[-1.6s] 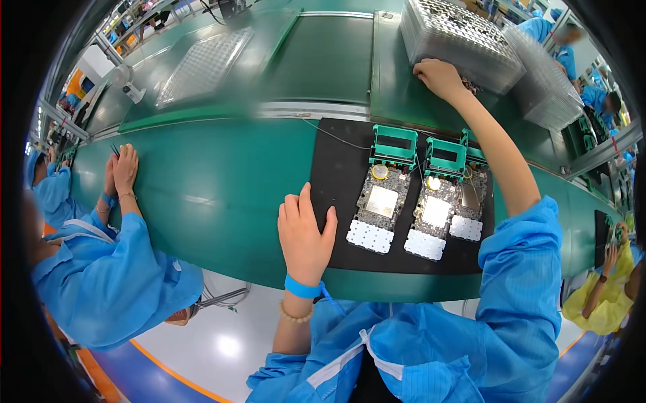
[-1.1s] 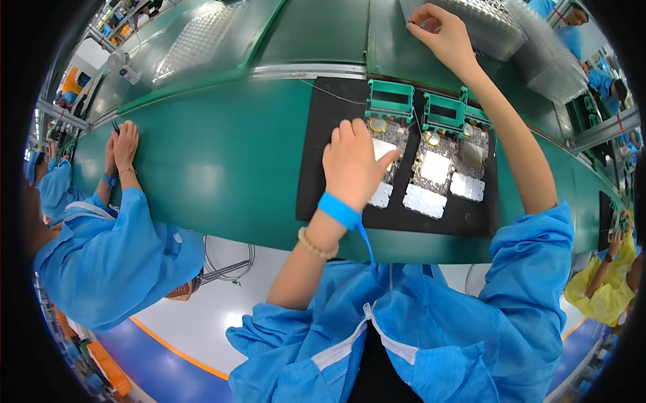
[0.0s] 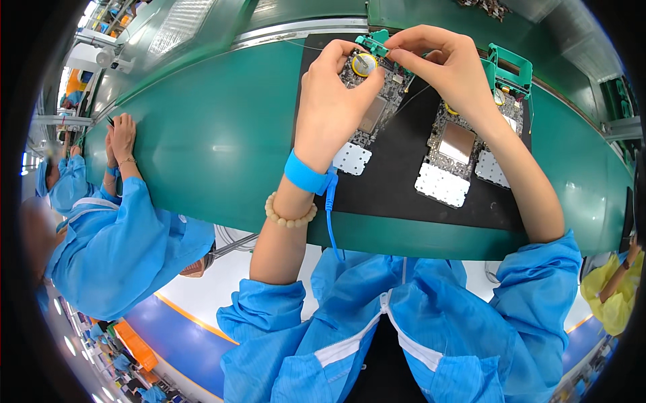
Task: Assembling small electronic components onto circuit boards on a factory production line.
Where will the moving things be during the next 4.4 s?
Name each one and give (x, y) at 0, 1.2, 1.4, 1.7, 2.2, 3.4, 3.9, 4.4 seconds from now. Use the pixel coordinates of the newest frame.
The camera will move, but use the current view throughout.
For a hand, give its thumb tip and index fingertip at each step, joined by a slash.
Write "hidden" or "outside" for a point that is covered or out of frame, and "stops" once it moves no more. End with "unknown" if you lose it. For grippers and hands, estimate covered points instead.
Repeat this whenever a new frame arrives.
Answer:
circuit board with green bracket: (373, 111) (377, 113) (377, 112) (379, 112) (368, 114) (356, 103) stops
circuit board with green bracket: (456, 138) (456, 138) (456, 138) (456, 138) (456, 138) (454, 122) (449, 118) (459, 123)
tiny electronic component: hidden hidden hidden hidden hidden outside (453, 61) (456, 67)
left hand: (381, 71)/(364, 59) (385, 71)/(365, 57) (384, 70)/(365, 58) (382, 68)/(365, 60) (368, 76)/(354, 69) (455, 118)/(423, 92) (448, 85)/(430, 72) (454, 85)/(435, 79)
right hand: (396, 55)/(389, 49) (395, 62)/(380, 44) (394, 64)/(382, 50) (395, 67)/(381, 55) (391, 60)/(375, 34) outside (463, 64)/(455, 56) (466, 70)/(459, 63)

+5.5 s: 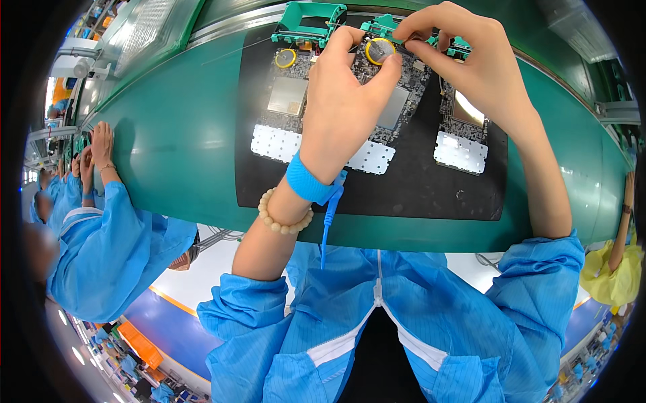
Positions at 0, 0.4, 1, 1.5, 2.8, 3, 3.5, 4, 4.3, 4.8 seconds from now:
circuit board with green bracket: (393, 103) (394, 101) (385, 113) (376, 94) stops
circuit board with green bracket: (466, 107) (466, 107) (466, 107) (466, 107) (443, 102) (442, 103) (441, 103) (429, 102) (445, 97) (619, 199)
black foam mat: (376, 131) (376, 131) (376, 131) (376, 131) (376, 131) (376, 131) (376, 131) (376, 131) (376, 131) (434, 134)
tiny electronic component: hidden hidden hidden outside (473, 46) (471, 47) (490, 65) hidden hidden hidden
left hand: (401, 59)/(380, 53) (396, 49)/(375, 47) (385, 78)/(366, 65) (400, 94)/(379, 66) (466, 67)/(436, 46) (466, 68)/(436, 46) (469, 67)/(437, 46) (466, 71)/(436, 53) (488, 124)/(442, 61) (312, 174)/(290, 137)
right hand: (405, 32)/(399, 21) (411, 48)/(397, 35) (439, 1)/outside outside (482, 55)/(476, 44) (482, 55)/(474, 44) (491, 67)/(495, 57) (490, 75)/(487, 39) (502, 139)/(511, 123) (529, 149)/(543, 139)

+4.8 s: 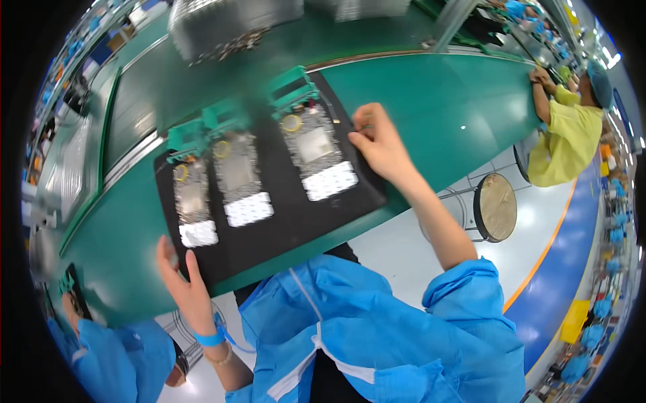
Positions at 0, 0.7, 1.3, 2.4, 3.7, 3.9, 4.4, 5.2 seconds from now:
black foam mat: (271, 181) (482, 104) (468, 102) stops
left hand: (193, 253)/(171, 234) (492, 141)/(468, 113) (172, 174)/(172, 168) (155, 183)/(152, 179) (169, 196)/(168, 192) stops
right hand: (356, 135)/(363, 117) (530, 101)/(534, 93) (259, 52)/(259, 47) (257, 55)/(258, 52) (243, 63)/(242, 60) stops

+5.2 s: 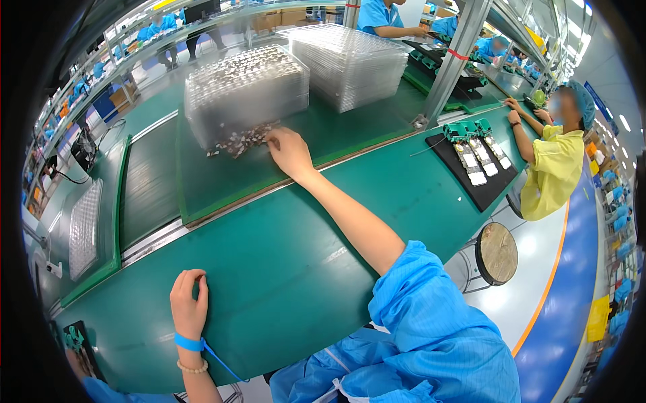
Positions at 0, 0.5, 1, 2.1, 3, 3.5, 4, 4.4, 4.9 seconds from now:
black foam mat: (87, 356) (87, 356) (87, 356) (87, 356) (157, 314) (212, 319) (245, 302) stops
circuit board with green bracket: hidden hidden hidden hidden hidden hidden hidden (237, 285) (234, 298)
tiny electronic component: hidden hidden hidden hidden hidden (287, 110) (213, 235) (204, 260) (203, 272)
left hand: (201, 280)/(200, 277) (202, 276)/(201, 273) (207, 273)/(205, 269) (204, 270)/(202, 270) (96, 324)/(95, 328) (141, 332)/(131, 327) (227, 294)/(204, 295) (215, 278)/(198, 276) (210, 284)/(199, 281)
right hand: (270, 143)/(267, 138) (276, 134)/(275, 130) (286, 129)/(284, 124) (290, 124)/(288, 120) (283, 117)/(284, 113) (288, 109)/(288, 103) (215, 234)/(207, 231) (209, 259)/(204, 256) (208, 270)/(204, 268)

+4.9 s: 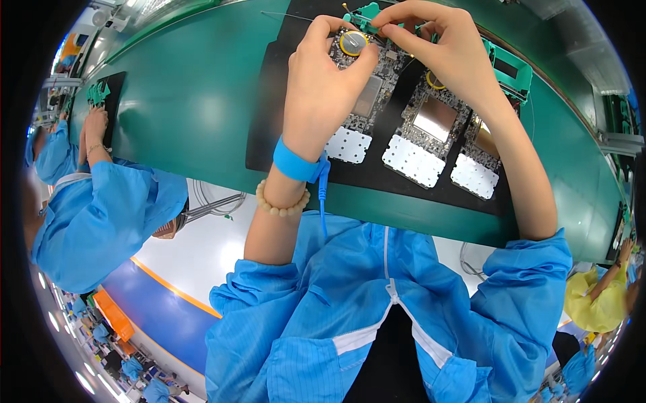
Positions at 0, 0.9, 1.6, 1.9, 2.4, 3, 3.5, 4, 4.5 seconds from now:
circuit board with green bracket: (365, 94) (366, 92) (324, 77) stops
tiny electronic component: hidden hidden hidden hidden hidden outside (442, 55) (447, 38) (444, 48)
left hand: (374, 50)/(352, 40) (373, 45)/(350, 36) (337, 49)/(314, 33) (435, 102)/(408, 76) (434, 92)/(406, 60) (443, 76)/(407, 50) (440, 59)/(435, 51) (425, 88)/(394, 76) (433, 68)/(398, 51)
right hand: (391, 32)/(383, 27) (380, 43)/(367, 31) outside outside outside outside (452, 63)/(450, 50) (454, 45)/(447, 36) (455, 56)/(450, 49)

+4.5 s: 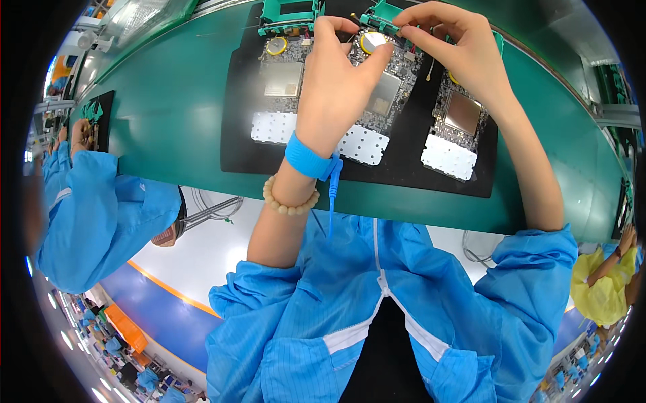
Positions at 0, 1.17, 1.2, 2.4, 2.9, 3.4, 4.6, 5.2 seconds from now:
circuit board with green bracket: (384, 91) (385, 94) (386, 94) (383, 101) (379, 81) (369, 81) stops
tiny electronic component: (397, 28) (394, 41) (395, 41) hidden hidden hidden hidden hidden
tiny electronic component: hidden hidden hidden hidden hidden outside (481, 50) (482, 56)
left hand: (388, 49)/(356, 39) (389, 52)/(361, 34) (390, 51)/(361, 34) (388, 62)/(362, 48) (381, 49)/(352, 41) (459, 111)/(432, 92) (472, 65)/(456, 43) (475, 69)/(460, 48)
right hand: (410, 34)/(404, 28) (408, 41)/(398, 32) (408, 41)/(398, 32) (400, 61)/(387, 48) outside outside (490, 55)/(484, 50) unknown

